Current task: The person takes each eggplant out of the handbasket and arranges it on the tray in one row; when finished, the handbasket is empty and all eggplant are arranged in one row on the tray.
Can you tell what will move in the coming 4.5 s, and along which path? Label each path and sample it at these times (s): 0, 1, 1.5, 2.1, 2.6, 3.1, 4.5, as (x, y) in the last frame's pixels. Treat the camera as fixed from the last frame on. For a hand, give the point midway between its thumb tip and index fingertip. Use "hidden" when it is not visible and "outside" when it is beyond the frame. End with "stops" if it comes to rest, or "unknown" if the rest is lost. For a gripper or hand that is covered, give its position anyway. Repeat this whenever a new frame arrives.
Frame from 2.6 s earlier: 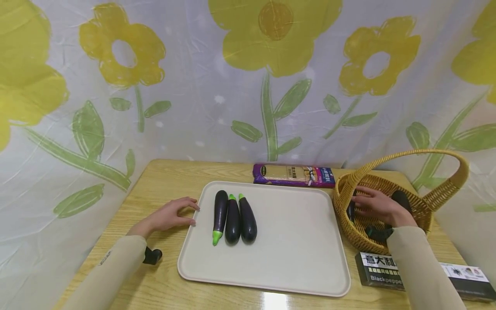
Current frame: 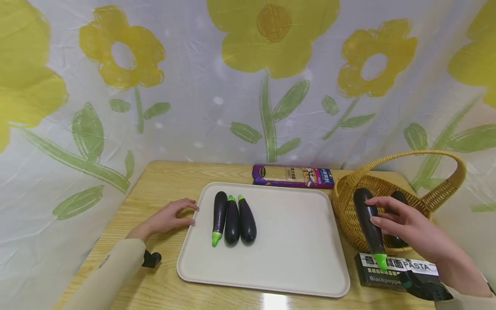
dark purple eggplant with green stem: (370, 226) (310, 221) (274, 218) (262, 217) stops
right hand: (360, 209) (299, 207) (264, 207) (253, 206) (254, 211) (253, 212) (270, 221)

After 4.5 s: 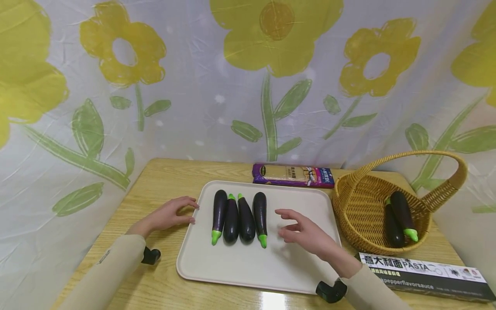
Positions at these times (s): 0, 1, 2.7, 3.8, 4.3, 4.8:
dark purple eggplant with green stem: (403, 214) (403, 214) (403, 214) hidden (399, 210) (393, 209)
right hand: (270, 220) (291, 238) (400, 180) unknown

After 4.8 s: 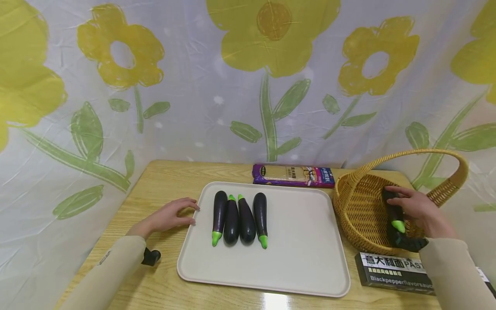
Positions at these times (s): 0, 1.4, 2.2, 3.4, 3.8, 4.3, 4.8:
dark purple eggplant with green stem: (394, 208) (359, 232) (296, 222) (277, 218) (274, 219) stops
right hand: (379, 192) (345, 214) (283, 210) (265, 207) stops

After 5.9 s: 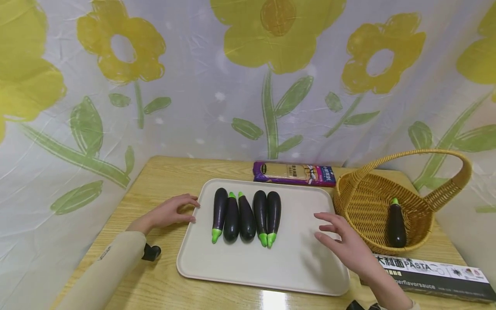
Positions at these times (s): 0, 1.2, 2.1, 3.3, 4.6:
dark purple eggplant with green stem: (396, 224) (396, 224) hidden (370, 222) (372, 210)
right hand: (307, 223) (388, 179) unknown

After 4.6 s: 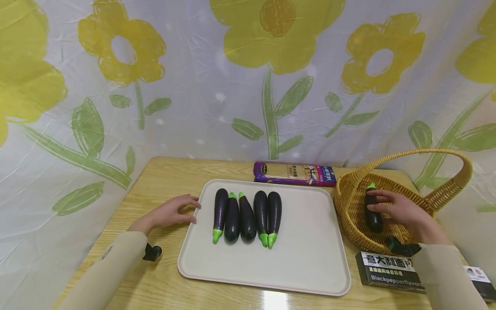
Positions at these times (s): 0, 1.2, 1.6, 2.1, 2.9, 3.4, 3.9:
dark purple eggplant with green stem: (373, 209) (347, 234) (308, 226) (289, 223) stops
right hand: (359, 199) (337, 221) (297, 216) (280, 212) stops

